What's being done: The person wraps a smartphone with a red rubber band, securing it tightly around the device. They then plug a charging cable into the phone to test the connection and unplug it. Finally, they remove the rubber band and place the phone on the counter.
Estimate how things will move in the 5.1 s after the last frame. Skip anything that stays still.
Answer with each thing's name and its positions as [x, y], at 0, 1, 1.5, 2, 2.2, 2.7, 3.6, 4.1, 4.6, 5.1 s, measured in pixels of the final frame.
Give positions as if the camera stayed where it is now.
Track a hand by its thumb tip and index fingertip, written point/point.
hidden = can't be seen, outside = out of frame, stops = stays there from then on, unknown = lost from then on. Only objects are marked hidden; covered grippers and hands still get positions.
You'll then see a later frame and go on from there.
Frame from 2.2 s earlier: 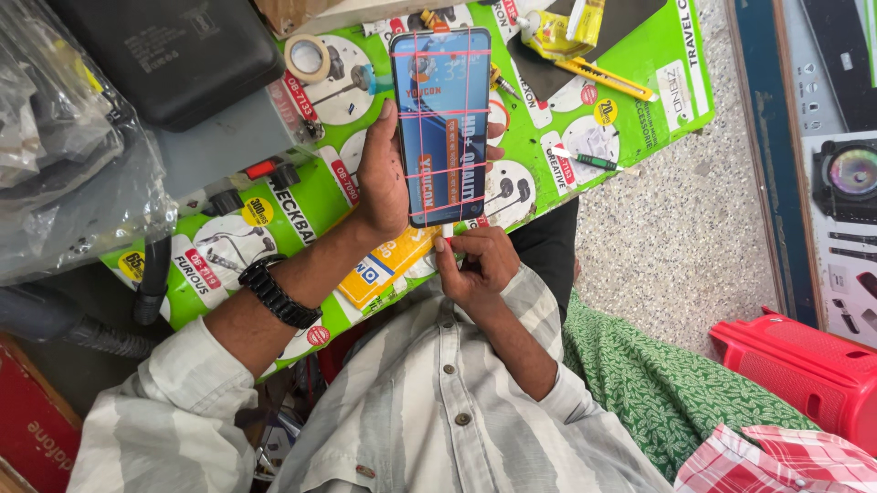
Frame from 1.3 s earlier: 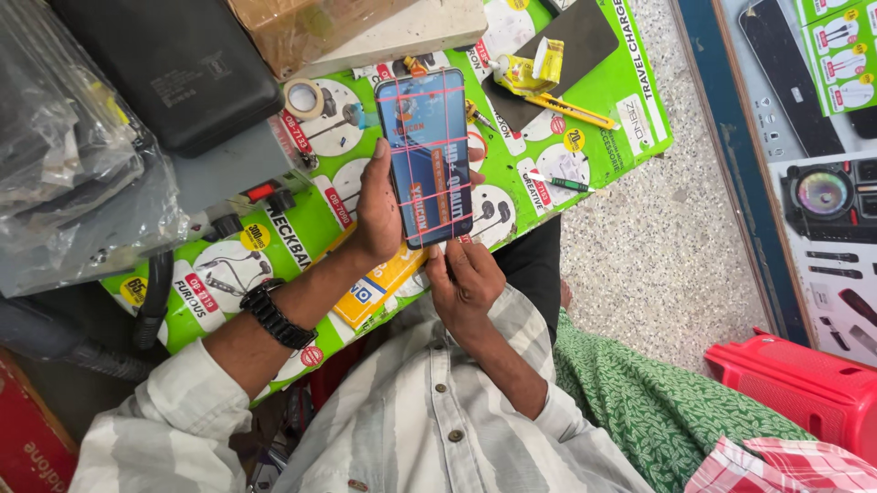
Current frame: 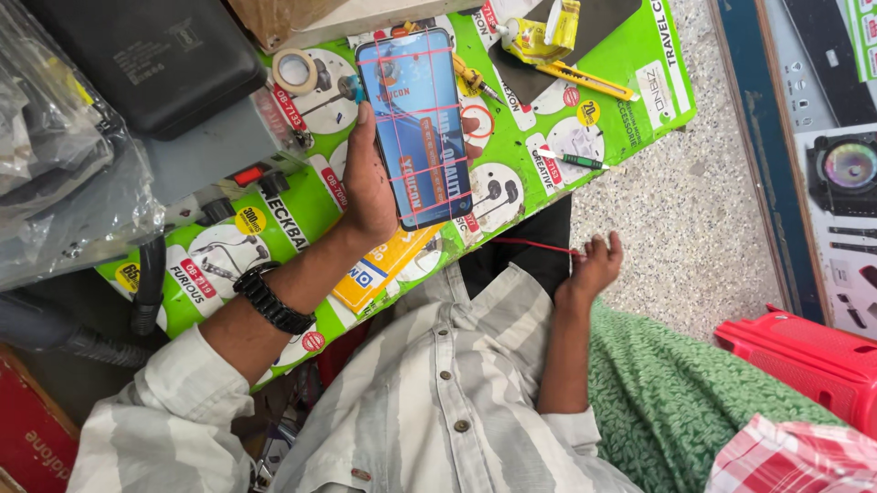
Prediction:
smartphone wrapped in red rubber bands: [415, 129] [422, 135] [421, 137] [434, 148] [443, 173] [436, 221] [426, 224] [428, 226] [434, 229] [522, 265]
left hand: [360, 107]/[446, 98] [385, 117]/[460, 113] [384, 117]/[460, 111] [408, 139]/[465, 127] [430, 142]/[479, 158] [350, 157]/[455, 182] [330, 161]/[441, 185] [341, 160]/[457, 194] [366, 168]/[450, 185] [489, 313]/[460, 291]
right hand: [595, 238]/[609, 230] [568, 224]/[570, 218] [568, 225]/[570, 219] [569, 225]/[571, 219] [590, 228]/[598, 223] [478, 266]/[508, 252] [481, 278]/[507, 261] [475, 283]/[503, 264] [486, 275]/[511, 256] [594, 271]/[621, 266]

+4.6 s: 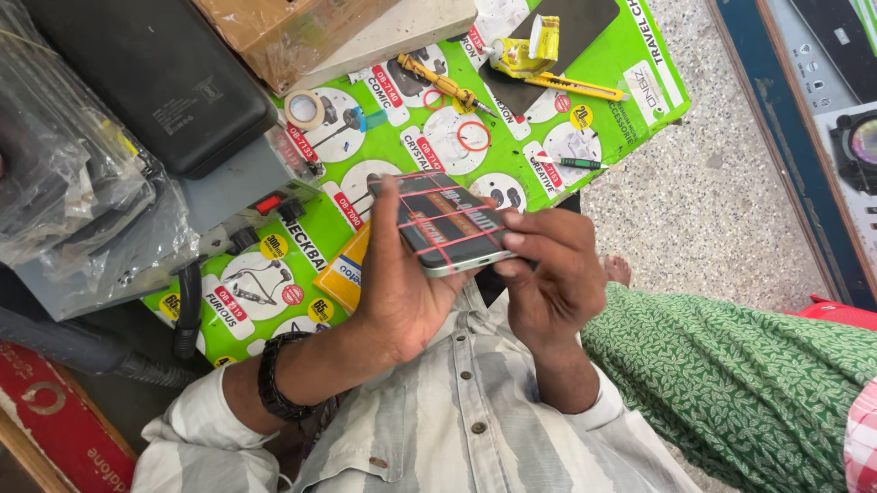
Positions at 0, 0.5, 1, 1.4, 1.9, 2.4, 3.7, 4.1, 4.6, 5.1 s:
smartphone wrapped in red rubber bands: [443, 223] [527, 248] [518, 320] [520, 312] [512, 235] [455, 144] [438, 156] [469, 175] [441, 139] [403, 120]
left hand: [377, 176]/[454, 183] [503, 297]/[474, 281] [524, 334]/[517, 325] [514, 329]/[516, 324] [437, 194]/[456, 159] [470, 195]/[487, 138] [457, 184]/[450, 137] [468, 211]/[467, 148] [413, 122]/[464, 124] [415, 167]/[449, 117]
right hand: [495, 260]/[515, 240] [596, 245]/[623, 238] [557, 374]/[607, 371] [556, 365]/[597, 359] [509, 297]/[536, 307] [724, 228]/[702, 216] [607, 127]/[617, 117] [625, 138]/[632, 123] [526, 149]/[526, 124] [525, 148]/[524, 135]

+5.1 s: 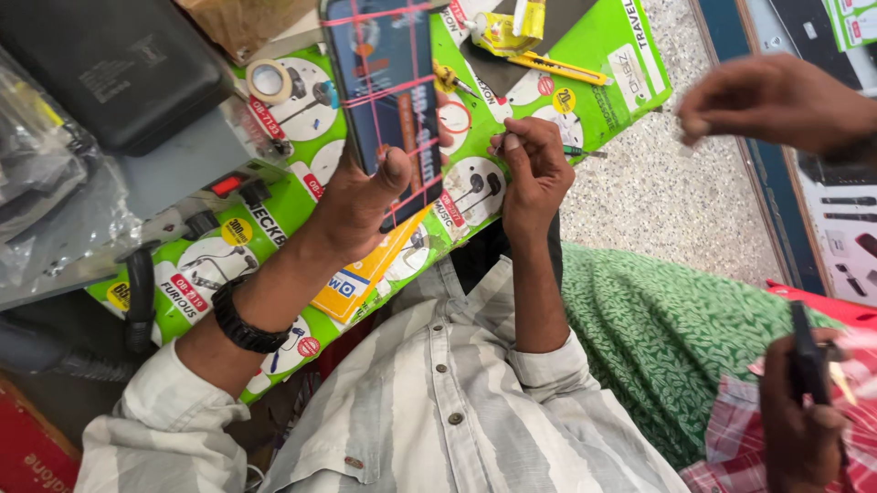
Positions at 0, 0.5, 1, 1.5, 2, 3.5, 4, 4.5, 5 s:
smartphone wrapped in red rubber bands: [388, 107] [403, 85] [385, 159] [403, 164] [399, 174] stops
small clear plastic packet with a phone part: hidden [558, 128] [545, 141] [484, 117] [410, 111] [413, 109] [420, 112] stops
left hand: [400, 159]/[436, 105] [425, 163]/[426, 98] [409, 148]/[394, 120] [409, 158]/[372, 135] [413, 138]/[400, 129] [400, 122]/[398, 112] [412, 129]/[417, 123] [402, 118]/[416, 124] [407, 120]/[420, 123]
right hand: [511, 139]/[511, 126] [561, 162]/[563, 149] [544, 134]/[552, 127] [495, 115]/[493, 115] [429, 115]/[429, 108] [449, 120]/[446, 106] [437, 127]/[437, 114] [447, 122]/[445, 116] [457, 121]/[452, 116]

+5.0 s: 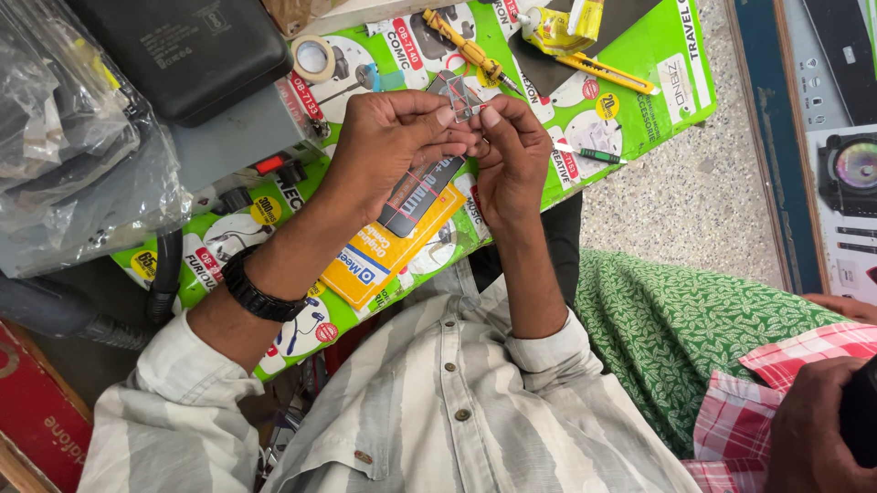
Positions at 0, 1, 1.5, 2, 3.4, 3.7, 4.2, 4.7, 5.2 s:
smartphone wrapped in red rubber bands: [429, 159] [429, 159] [429, 159] [429, 159] [460, 169] [463, 177] [459, 172] [458, 176] [453, 169]
small clear plastic packet with a phone part: [463, 104] [470, 107] [471, 102] [480, 104] [585, 113] [548, 136] [536, 151] [525, 158] hidden
left hand: [448, 108]/[459, 112] [464, 118]/[472, 111] [459, 113]/[469, 105] [462, 120]/[470, 110] [457, 192]/[491, 141] [462, 181]/[502, 139] [466, 183]/[511, 134] [470, 188]/[520, 137] [466, 194]/[527, 141]
right hand: [495, 113]/[491, 107] [485, 115]/[483, 105] [475, 123]/[477, 106] [474, 124]/[478, 111] [581, 129]/[604, 101] [546, 152]/[558, 123] [541, 158]/[546, 136] [536, 177]/[534, 161] [519, 170]/[529, 156]

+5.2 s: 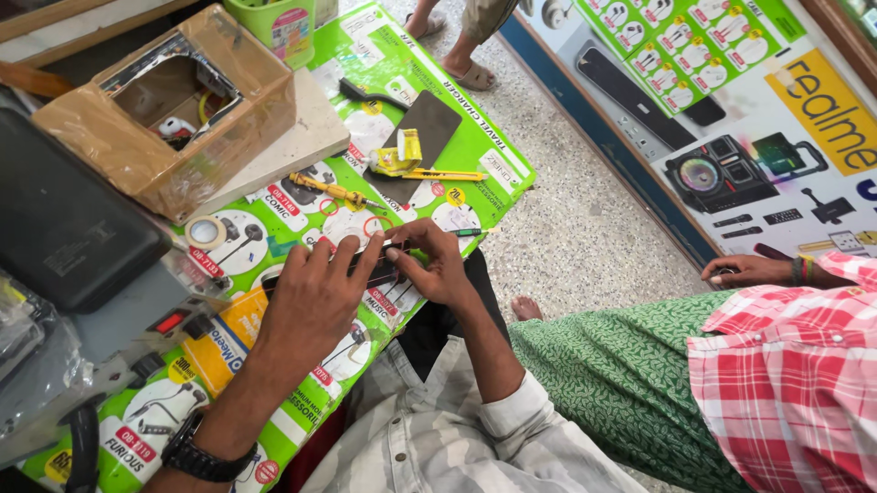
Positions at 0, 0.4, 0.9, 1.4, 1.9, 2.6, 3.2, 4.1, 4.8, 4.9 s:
smartphone wrapped in red rubber bands: [340, 271] [358, 253] [320, 253] [319, 233] [317, 216] [323, 219] [326, 217] [335, 217] stops
left hand: [347, 285]/[373, 230] [364, 279]/[358, 203] [357, 259]/[283, 181] [324, 236]/[265, 180] [351, 258]/[254, 174] [325, 255]/[267, 175] [314, 261]/[279, 182] [326, 263]/[292, 181] [295, 230]/[293, 193] [280, 221]/[292, 204]
right hand: [394, 254]/[397, 242] [418, 204]/[405, 190] [367, 235]/[358, 214] [373, 222]/[334, 207] [364, 220]/[327, 221] [366, 234]/[334, 220] [363, 230]/[339, 211] [365, 243]/[345, 216] [360, 282]/[354, 200] [360, 282]/[355, 204]

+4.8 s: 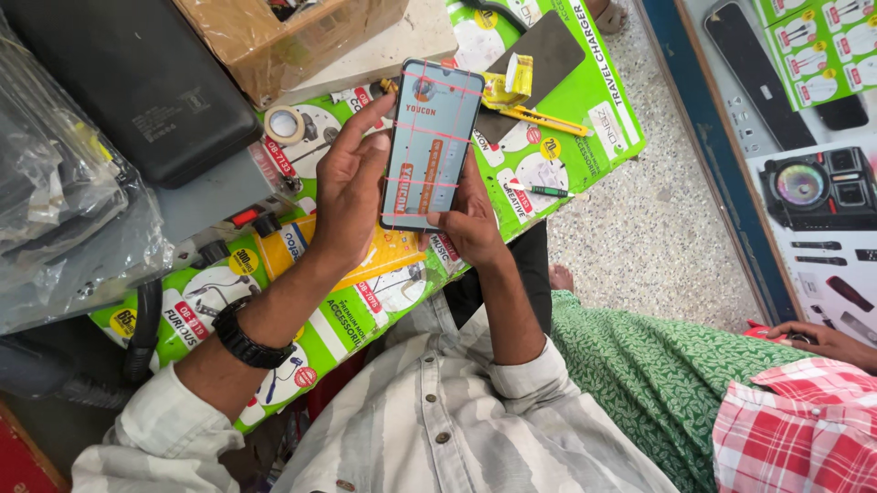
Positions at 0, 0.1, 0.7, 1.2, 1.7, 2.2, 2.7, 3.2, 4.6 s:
smartphone wrapped in red rubber bands: [432, 147] [434, 148] [442, 148] [447, 153] [476, 158] [473, 156] [470, 155] [463, 152] [486, 138]
left hand: [385, 147]/[391, 103] [373, 133]/[388, 116] [392, 144]/[406, 126] [407, 160]/[414, 144] [412, 209]/[410, 215] [409, 224]/[405, 224] [406, 223]/[403, 222] [399, 211]/[396, 214] [369, 197]/[371, 202]
right hand: [436, 221]/[447, 126] [436, 220]/[448, 131] [438, 212]/[456, 131] [447, 196]/[457, 131] [468, 179]/[470, 151] [483, 171]/[471, 144] [454, 179]/[464, 150] [490, 180]/[473, 134] [531, 165]/[496, 136]

